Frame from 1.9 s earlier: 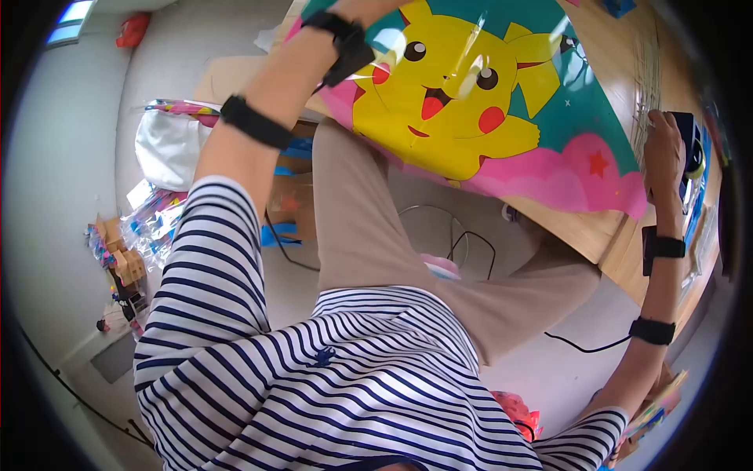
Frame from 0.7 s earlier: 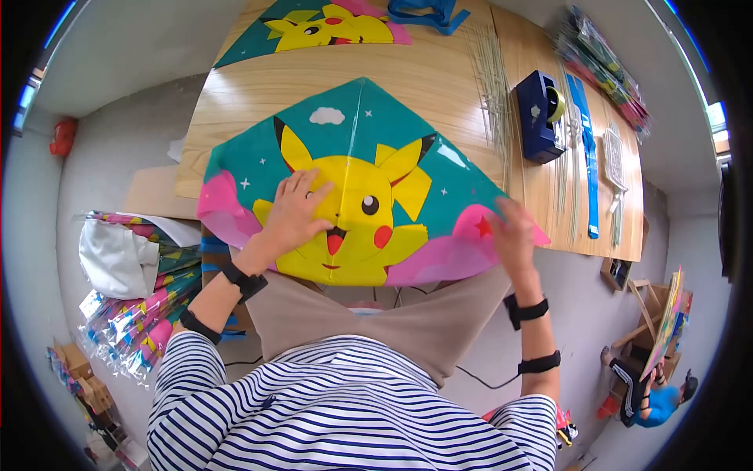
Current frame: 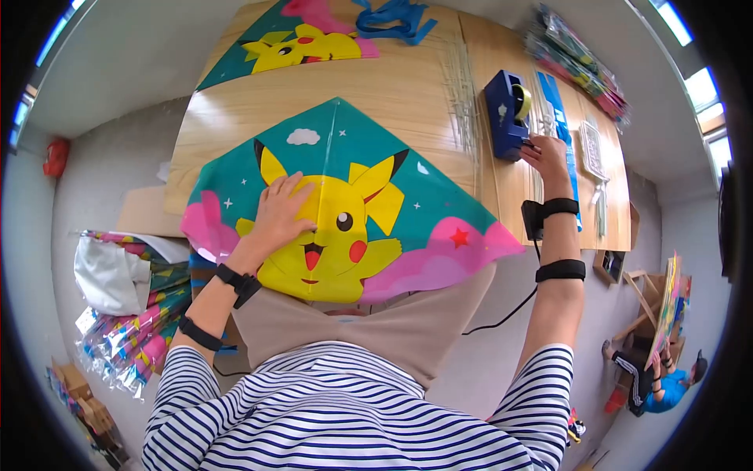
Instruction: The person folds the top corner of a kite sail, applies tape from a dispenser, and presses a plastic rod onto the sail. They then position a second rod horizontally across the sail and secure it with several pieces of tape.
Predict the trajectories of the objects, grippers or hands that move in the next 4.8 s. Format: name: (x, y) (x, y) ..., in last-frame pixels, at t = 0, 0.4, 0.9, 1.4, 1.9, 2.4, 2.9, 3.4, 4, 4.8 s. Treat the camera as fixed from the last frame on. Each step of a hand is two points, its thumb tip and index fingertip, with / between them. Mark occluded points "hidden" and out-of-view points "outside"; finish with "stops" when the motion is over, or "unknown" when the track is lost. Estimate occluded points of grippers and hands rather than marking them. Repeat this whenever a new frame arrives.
Pikachu kite sail: (318, 207) (318, 207) (318, 207) (318, 207) (318, 207) (326, 212) (326, 218) (319, 229) stops
piece of clear tape: hidden (523, 142) (524, 149) (521, 147) (508, 143) (366, 119) (359, 118) (352, 114) (335, 83) hidden
right hand: (531, 133)/(530, 136) (531, 144)/(528, 145) (531, 150)/(525, 154) (525, 154)/(523, 150) (508, 142)/(508, 146) (369, 124)/(371, 123) (362, 123)/(363, 122) (361, 119)/(360, 114) (355, 79)/(353, 80) (364, 79)/(353, 80)

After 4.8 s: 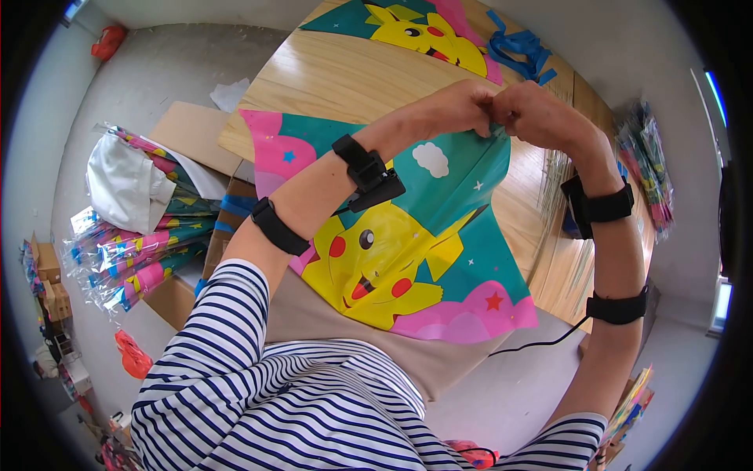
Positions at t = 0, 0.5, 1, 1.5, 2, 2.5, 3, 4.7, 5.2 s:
Pikachu kite sail: (398, 240) (399, 241) (403, 243) (403, 244) (404, 245) (404, 245) (406, 244) (418, 234) (405, 165)
left hand: (484, 133)/(506, 124) (495, 136)/(507, 122) (499, 136)/(507, 113) (504, 135)/(509, 115) (504, 135)/(510, 118) (512, 124)/(509, 127) (509, 125)/(510, 123) (357, 139)/(358, 127) unknown
right hand: (514, 125)/(502, 119) (515, 123)/(504, 117) (533, 90)/(540, 82) (526, 139)/(530, 128) (516, 138)/(520, 131) (513, 136)/(515, 139) (514, 136)/(514, 138) (555, 141)/(550, 146) unknown

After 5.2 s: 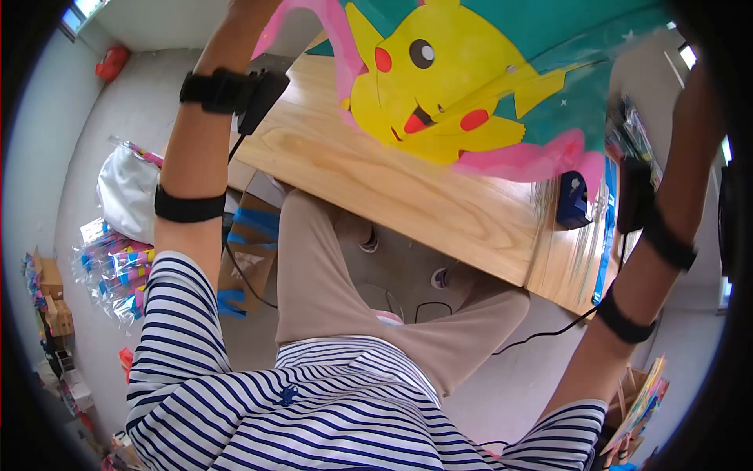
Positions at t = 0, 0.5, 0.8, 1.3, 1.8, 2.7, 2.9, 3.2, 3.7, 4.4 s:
Pikachu kite sail: (409, 164) (393, 104) (387, 118) (396, 124) (391, 123) (375, 182) (375, 187) (381, 191) (412, 168) (363, 154)

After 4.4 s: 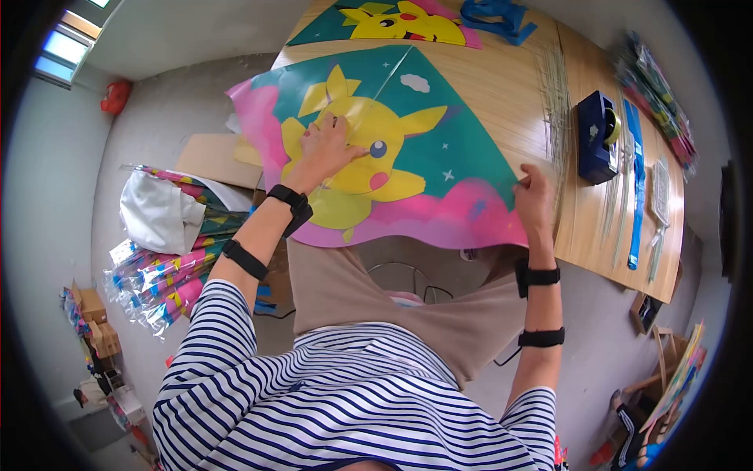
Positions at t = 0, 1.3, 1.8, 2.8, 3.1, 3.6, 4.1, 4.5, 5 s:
thin plastic rod: hidden hidden hidden hidden (562, 109) (464, 145) (477, 150) (470, 153) (482, 147)
left hand: (363, 152)/(342, 123) (325, 196)/(311, 146) (337, 183)/(325, 132) (445, 174)/(454, 124) (444, 174)/(454, 124) (463, 155)/(465, 141) (484, 163)/(486, 159) (477, 163)/(477, 163) (490, 157)/(494, 157)
right hand: (519, 188)/(523, 167) (493, 227)/(514, 205) (489, 229)/(512, 207) (550, 153)/(552, 153) (553, 150)/(553, 148) (503, 209)/(503, 208) (515, 207)/(515, 207) (521, 219)/(524, 219) (533, 242)/(540, 241)

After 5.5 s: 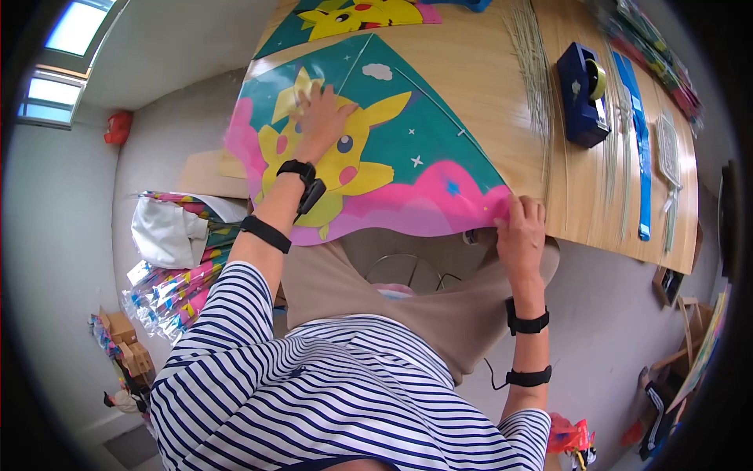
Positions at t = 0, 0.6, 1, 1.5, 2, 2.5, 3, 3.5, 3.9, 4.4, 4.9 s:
Pikachu kite sail: (326, 127) (298, 130) stops
thin plastic rod: (456, 124) (427, 114) (433, 118) (434, 119) (425, 119) (427, 117) (418, 111) (416, 111) (431, 126) (440, 133) (437, 131)
left hand: (353, 107)/(330, 86) (381, 107)/(378, 96) (433, 114)/(429, 111) (428, 114)/(429, 114) (423, 122)/(413, 119) (420, 114)/(419, 108) (423, 117)/(426, 107) (423, 121)/(426, 109) (425, 130)/(431, 116) (433, 136)/(439, 123) unknown
right hand: (503, 220)/(514, 196) (460, 217)/(476, 188) (449, 232)/(471, 200) stops

